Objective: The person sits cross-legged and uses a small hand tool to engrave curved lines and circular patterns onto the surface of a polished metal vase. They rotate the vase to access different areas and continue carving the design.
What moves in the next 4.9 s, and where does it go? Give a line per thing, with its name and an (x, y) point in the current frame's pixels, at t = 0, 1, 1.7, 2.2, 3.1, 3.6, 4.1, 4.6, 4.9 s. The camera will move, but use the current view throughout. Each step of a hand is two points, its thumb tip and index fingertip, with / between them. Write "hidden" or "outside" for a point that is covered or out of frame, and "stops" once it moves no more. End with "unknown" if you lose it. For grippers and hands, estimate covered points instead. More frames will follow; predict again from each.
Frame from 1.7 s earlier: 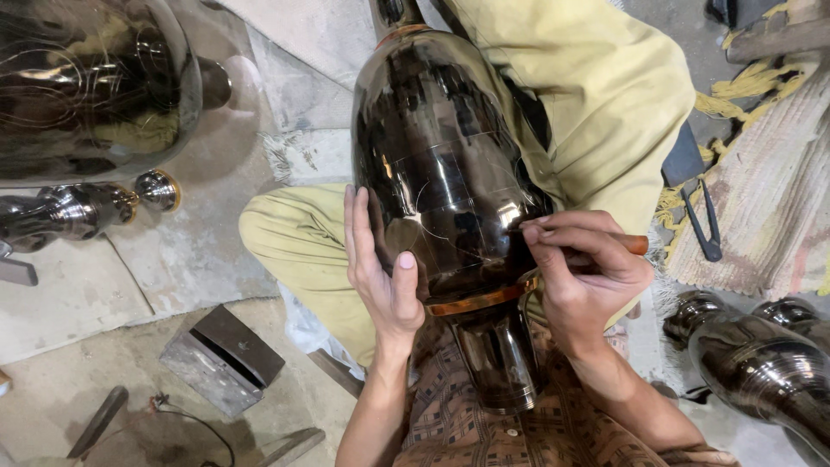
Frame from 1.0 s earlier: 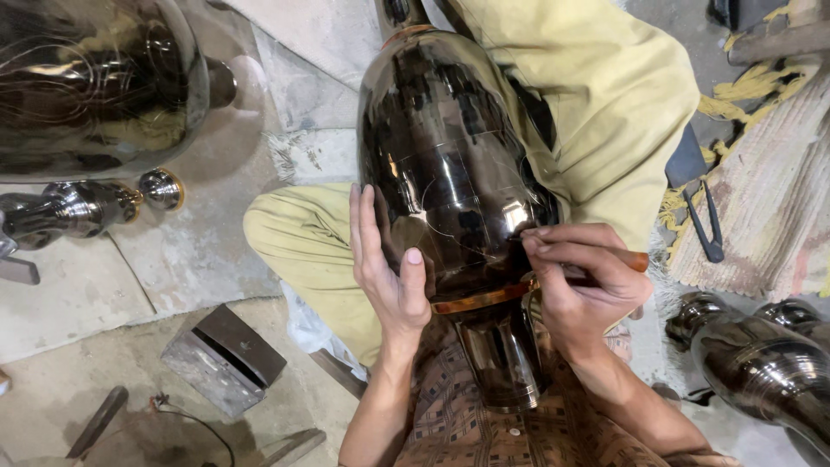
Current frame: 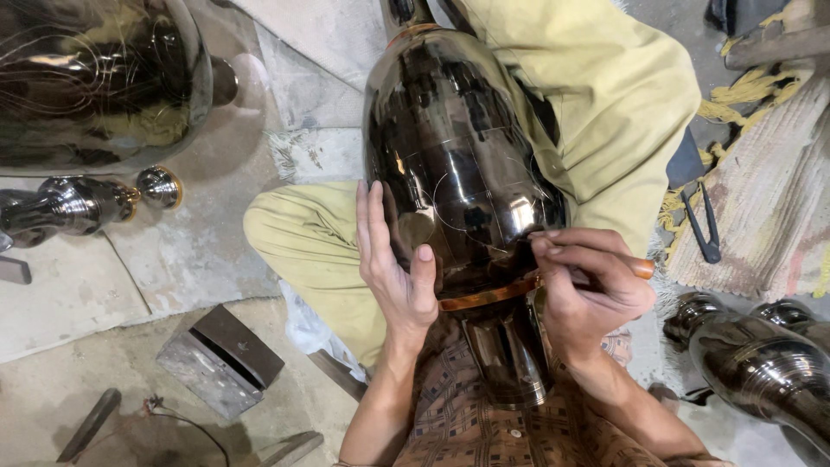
large dark polished metal vase with copper band: (463, 182) (467, 185) (466, 195) (468, 191) (441, 194) (438, 195) (442, 196) stops
engraving tool with orange wooden handle: (595, 254) (591, 262) (591, 209) (602, 222) (534, 203) (531, 212) (536, 208) stops
left hand: (423, 246)/(374, 186) (425, 248)/(377, 186) (379, 213)/(405, 204) (361, 218)/(369, 195) (380, 249)/(362, 201) (378, 253)/(361, 202) (382, 252)/(364, 203) stops
right hand: (539, 241)/(550, 251) (538, 252)/(541, 262) (557, 190)/(547, 200) (575, 187)/(548, 177) (484, 222)/(484, 208) (491, 228)/(492, 238) (506, 230)/(499, 241) (507, 232)/(506, 247) (515, 234)/(511, 250)

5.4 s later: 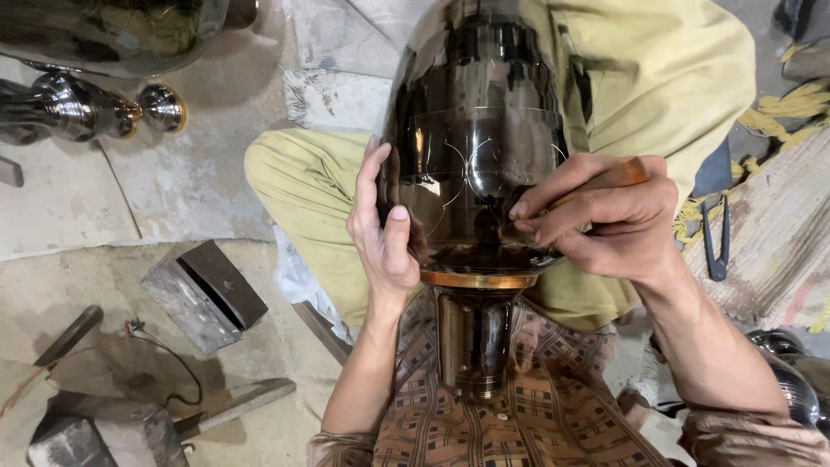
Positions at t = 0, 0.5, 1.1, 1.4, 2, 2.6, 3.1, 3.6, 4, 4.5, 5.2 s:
large dark polished metal vase with copper band: (476, 152) (482, 154) (483, 153) (482, 154) (489, 154) (501, 145) (504, 136) stops
engraving tool with orange wooden handle: (582, 193) (590, 202) (592, 208) (595, 211) (634, 191) (645, 188) (651, 214) (648, 212) (649, 212) (649, 219) (645, 226)
left hand: (400, 206)/(384, 146) (402, 206)/(386, 146) (398, 205)/(385, 148) (397, 205)/(383, 147) (412, 214)/(383, 144) (422, 208)/(390, 143) stops
right hand: (552, 228)/(545, 234) (558, 238)/(551, 242) (560, 239)/(557, 249) (564, 242)/(559, 255) (588, 181)/(602, 200) (589, 179)/(603, 177) (594, 204)/(607, 210) (590, 197)/(598, 208) (590, 195)/(601, 206) (588, 199)/(599, 211) (586, 204)/(592, 220)

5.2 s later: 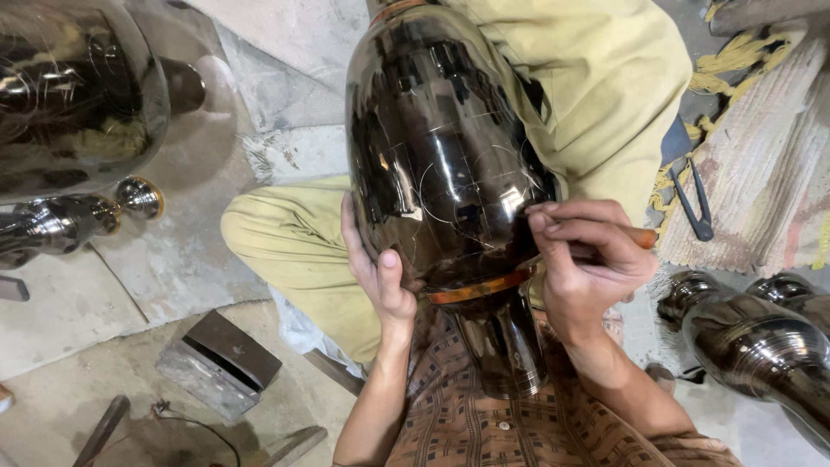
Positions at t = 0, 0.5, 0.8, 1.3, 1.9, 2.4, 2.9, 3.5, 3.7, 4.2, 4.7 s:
large dark polished metal vase with copper band: (447, 163) (447, 164) (447, 164) (452, 163) (456, 165) (456, 165) (455, 164) (458, 165) (464, 165) (466, 167) (456, 162)
engraving tool with orange wooden handle: (595, 226) (592, 231) (592, 233) (590, 244) (586, 254) (587, 255) (582, 258) (637, 213) (628, 172) (603, 198) (610, 192)
left hand: (391, 254)/(349, 195) (392, 252)/(348, 195) (393, 254)/(348, 194) (397, 251)/(352, 194) (399, 252)/(353, 193) (401, 252)/(353, 194) (401, 251)/(353, 194) (389, 244)/(352, 191) (356, 211)/(358, 170) (372, 208)/(398, 180) (357, 216)/(354, 182)
right hand: (537, 216)/(546, 230) (534, 221)/(546, 235) (537, 219)/(547, 235) (535, 231)/(543, 248) (531, 241)/(538, 257) (534, 236)/(542, 254) (528, 245)/(532, 262) (621, 189)/(600, 193) (600, 162)/(587, 182) (570, 182)/(565, 160) (572, 203)/(566, 161)

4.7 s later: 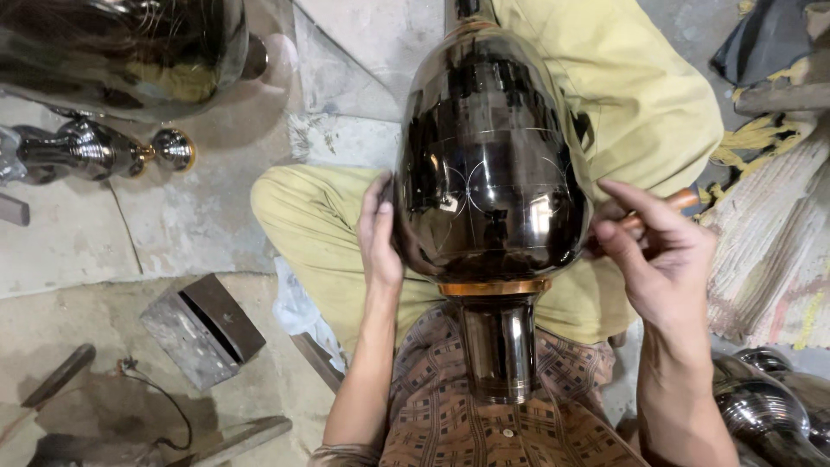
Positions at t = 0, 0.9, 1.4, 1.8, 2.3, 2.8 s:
large dark polished metal vase with copper band: (490, 174) (467, 175) (470, 177) (473, 177) (477, 180) (485, 183)
engraving tool with orange wooden handle: (641, 219) (553, 193) (552, 195) (555, 192) (558, 194) (561, 200)
left hand: (386, 205)/(387, 174) (413, 222)/(400, 170) (414, 225)/(400, 171) (416, 224)/(401, 170) (420, 226)/(402, 171) (425, 229)/(404, 173)
right hand: (603, 225)/(606, 185) (510, 209)/(501, 206) (509, 213)/(503, 216) (511, 213)/(507, 217) (522, 219)/(512, 224) (534, 227)/(518, 232)

